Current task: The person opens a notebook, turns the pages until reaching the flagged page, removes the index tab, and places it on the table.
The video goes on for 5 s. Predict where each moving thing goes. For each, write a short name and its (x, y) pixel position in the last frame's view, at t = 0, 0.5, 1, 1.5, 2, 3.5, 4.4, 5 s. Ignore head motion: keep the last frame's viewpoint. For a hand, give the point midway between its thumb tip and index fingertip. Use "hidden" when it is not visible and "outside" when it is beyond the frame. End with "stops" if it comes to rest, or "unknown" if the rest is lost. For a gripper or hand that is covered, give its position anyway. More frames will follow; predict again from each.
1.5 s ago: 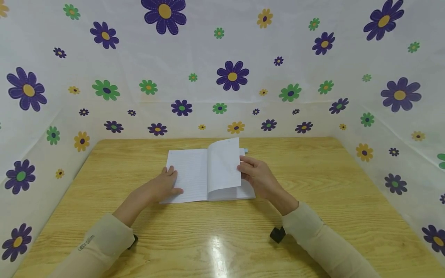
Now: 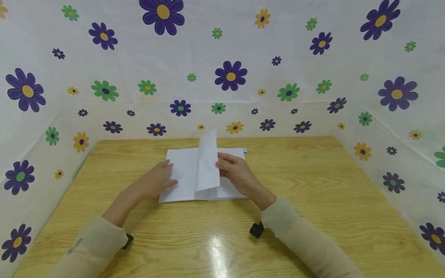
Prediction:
left hand: (178, 171) (178, 161) (179, 157) (177, 148) (183, 167) (183, 177) unknown
right hand: (218, 158) (211, 160) (205, 162) (201, 164) (197, 171) (237, 167) (241, 172) (240, 174)

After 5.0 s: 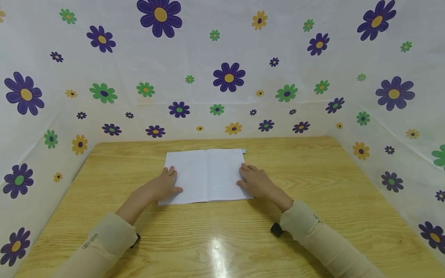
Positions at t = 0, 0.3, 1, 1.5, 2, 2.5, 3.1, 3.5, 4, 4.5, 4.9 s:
right hand: (239, 174) (239, 176) (237, 175) (240, 169) (242, 164) (241, 162) (239, 160) (228, 160) (218, 162) (213, 162) (212, 161)

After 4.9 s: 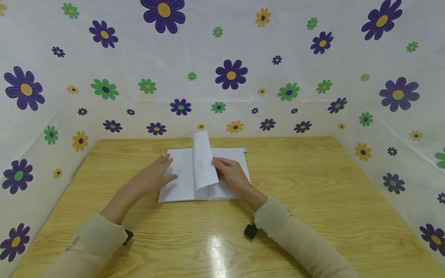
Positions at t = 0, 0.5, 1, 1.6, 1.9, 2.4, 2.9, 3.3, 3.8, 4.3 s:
left hand: (177, 167) (171, 152) (174, 149) (185, 171) (183, 174) unknown
right hand: (213, 159) (209, 161) (206, 162) (202, 166) (203, 167) (224, 168) (237, 175) stops

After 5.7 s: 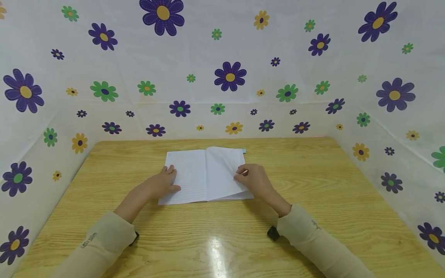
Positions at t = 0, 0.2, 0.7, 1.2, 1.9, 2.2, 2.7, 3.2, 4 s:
right hand: (236, 175) (238, 170) (243, 165) (238, 164) (230, 159) (226, 160) (221, 160) (215, 161) (205, 164)

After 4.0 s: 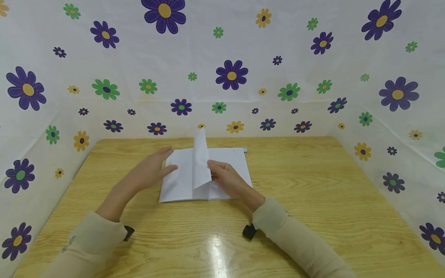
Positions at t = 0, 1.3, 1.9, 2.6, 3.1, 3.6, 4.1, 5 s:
left hand: (178, 157) (185, 176) unknown
right hand: (206, 162) (200, 168) (226, 167) (241, 172) (240, 173) (240, 173) (239, 172) (246, 163)

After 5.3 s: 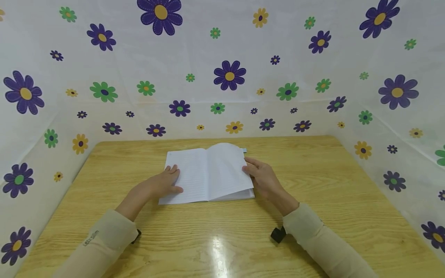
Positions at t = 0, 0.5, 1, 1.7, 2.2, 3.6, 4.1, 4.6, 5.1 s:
right hand: (244, 161) (244, 158) (237, 157) (224, 158) (220, 158) (208, 162) (206, 166) (206, 166) (225, 164)

